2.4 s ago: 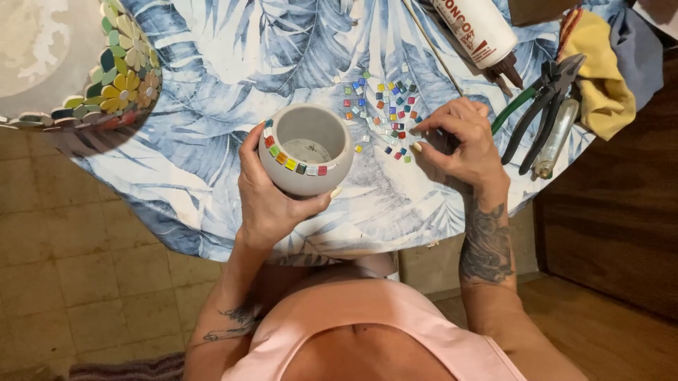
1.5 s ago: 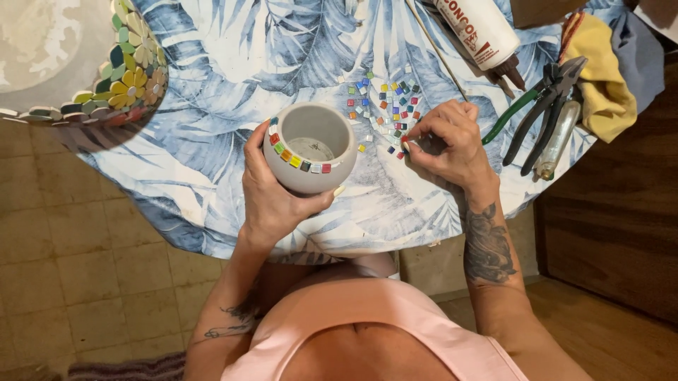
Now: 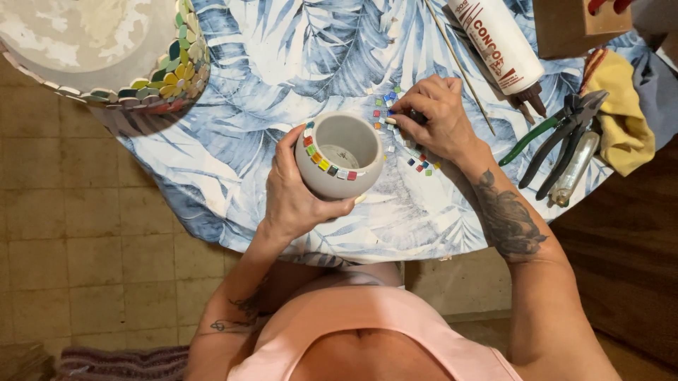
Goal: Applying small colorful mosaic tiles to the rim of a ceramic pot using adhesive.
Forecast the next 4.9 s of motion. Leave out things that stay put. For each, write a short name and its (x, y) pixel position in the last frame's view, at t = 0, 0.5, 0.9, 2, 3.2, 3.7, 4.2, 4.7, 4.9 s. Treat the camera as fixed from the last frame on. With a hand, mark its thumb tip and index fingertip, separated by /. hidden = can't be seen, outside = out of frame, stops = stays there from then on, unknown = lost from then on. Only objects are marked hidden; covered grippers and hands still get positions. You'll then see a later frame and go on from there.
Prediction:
blue mosaic tile: (391, 112) (388, 144) (357, 172) stops
right hand: (392, 116)/(396, 110) (388, 149)/(395, 139) (353, 172)/(366, 165) (354, 172)/(358, 166) (352, 171)/(364, 171) (352, 172)/(368, 174) (350, 177)/(360, 170) (374, 191)/(368, 184) (373, 187)/(367, 182)

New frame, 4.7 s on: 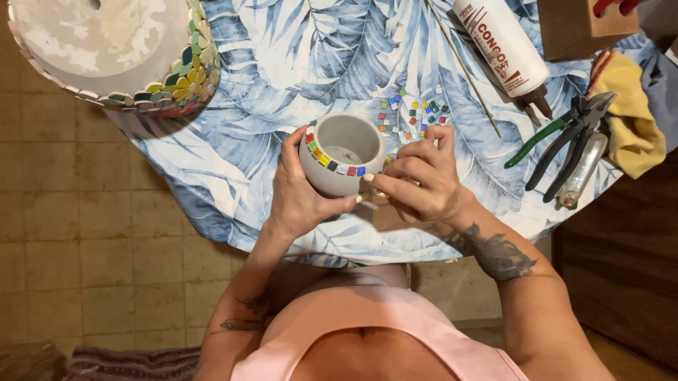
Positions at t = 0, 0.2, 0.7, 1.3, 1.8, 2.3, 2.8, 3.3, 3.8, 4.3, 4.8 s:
small gray ceramic pot: (342, 155) (341, 155) (342, 154) (342, 154) (345, 156) (371, 164) (376, 171) (369, 158) (360, 157) (357, 154) (347, 157)
blue mosaic tile: (361, 171) (361, 171) (360, 170) (360, 170) (367, 169) (410, 172) (420, 174) (408, 152) (390, 156) (387, 155) (362, 170)
left hand: (358, 199)/(304, 126) (358, 201)/(304, 127) (357, 201)/(303, 127) (355, 200)/(302, 128) (362, 199)/(304, 134) (399, 194)/(324, 153) (399, 206)/(336, 174) (370, 231)/(324, 143) (383, 205)/(312, 139) (384, 197)/(312, 146) (371, 200)/(303, 132)
right hand: (378, 190)/(373, 183) (378, 185)/(372, 181) (378, 184)/(370, 178) (428, 122)/(410, 120) (431, 101)/(416, 129) (439, 166)/(430, 139) (431, 179)/(442, 139) (424, 175)/(438, 137) (418, 189)/(435, 146) (415, 191)/(432, 148) (442, 180)/(449, 140)

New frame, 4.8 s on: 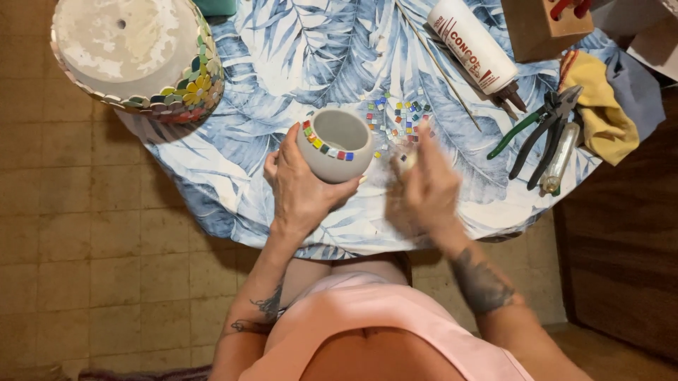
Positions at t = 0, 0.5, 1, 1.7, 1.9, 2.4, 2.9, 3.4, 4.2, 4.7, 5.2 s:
white adhesive bottle: (475, 50) (467, 42) (526, 74) (473, 128) (463, 127) (449, 127) (422, 114) (443, 109) (487, 106) (465, 29) (459, 13)
left hand: (359, 184)/(296, 125) (356, 195)/(309, 131) (363, 181)/(302, 130) (363, 183)/(300, 128) (365, 180)/(300, 125) (363, 183)/(301, 128) (367, 183)/(301, 127) (359, 182)/(301, 128) (362, 181)/(306, 128) stops
right hand: (421, 160)/(423, 123) (477, 75)/(495, 56) (471, 131)/(488, 67) (402, 166)/(474, 108) (402, 164)/(478, 105) (396, 161)/(461, 112) (389, 160)/(449, 112) (421, 159)/(489, 114) (436, 153)/(525, 127) (471, 82)/(503, 51) (447, 71)/(449, 59)

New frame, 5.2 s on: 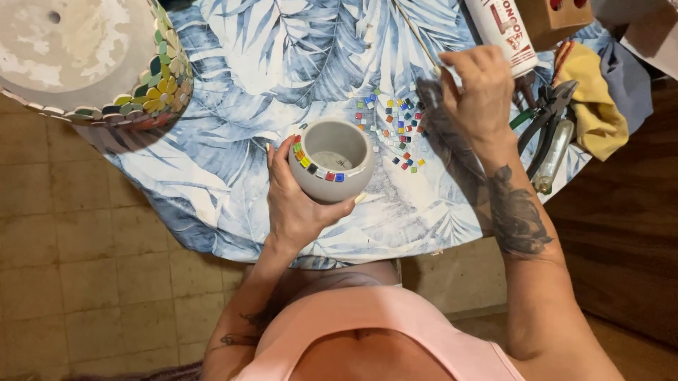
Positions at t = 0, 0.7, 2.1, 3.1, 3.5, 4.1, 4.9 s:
blue mosaic tile: (340, 178) (347, 176) (359, 176) (358, 175) (358, 176) (351, 178) (337, 172)
left hand: (352, 199)/(294, 140) (359, 200)/(291, 142) (365, 191)/(298, 140) (364, 192)/(297, 141) (365, 193)/(298, 141) (362, 201)/(297, 139) (361, 194)/(289, 129)
right hand: (442, 68)/(445, 56) (408, 105)/(404, 91) (344, 185)/(354, 167) (344, 186)/(352, 170) (346, 189)/(352, 165) (448, 156)/(444, 101) (370, 216)/(377, 166)

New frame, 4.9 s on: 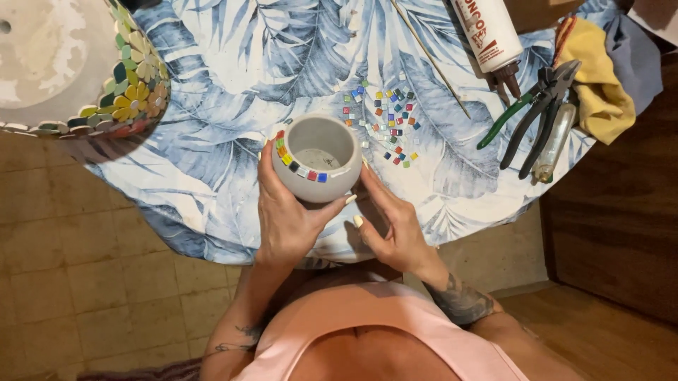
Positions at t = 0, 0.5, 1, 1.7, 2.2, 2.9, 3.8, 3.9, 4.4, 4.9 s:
orange mosaic tile: (378, 111) (378, 111) (378, 111) (378, 111) (378, 111) (378, 111) (378, 111) (378, 111) (376, 114) (363, 169)
right hand: (360, 221)/(364, 168) (358, 219)/(360, 169) (409, 165)/(414, 138) (409, 144)/(412, 140) (398, 143)/(408, 142) (414, 133)/(409, 124) (414, 112)/(413, 104) (406, 123)/(411, 117) (377, 133)/(378, 124) (369, 169)/(372, 164)

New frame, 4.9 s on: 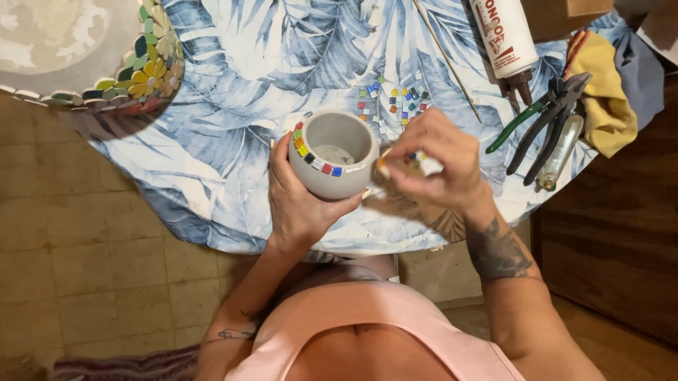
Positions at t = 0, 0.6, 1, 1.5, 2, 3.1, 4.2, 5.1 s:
orange mosaic tile: (381, 162) (344, 174) stops
right hand: (389, 162)/(393, 157) (344, 176)/(351, 166) (347, 172)/(348, 165) (346, 171)/(347, 167) (344, 172)/(349, 170) (372, 177)/(367, 156) (356, 193)/(355, 181) (355, 192)/(356, 182)

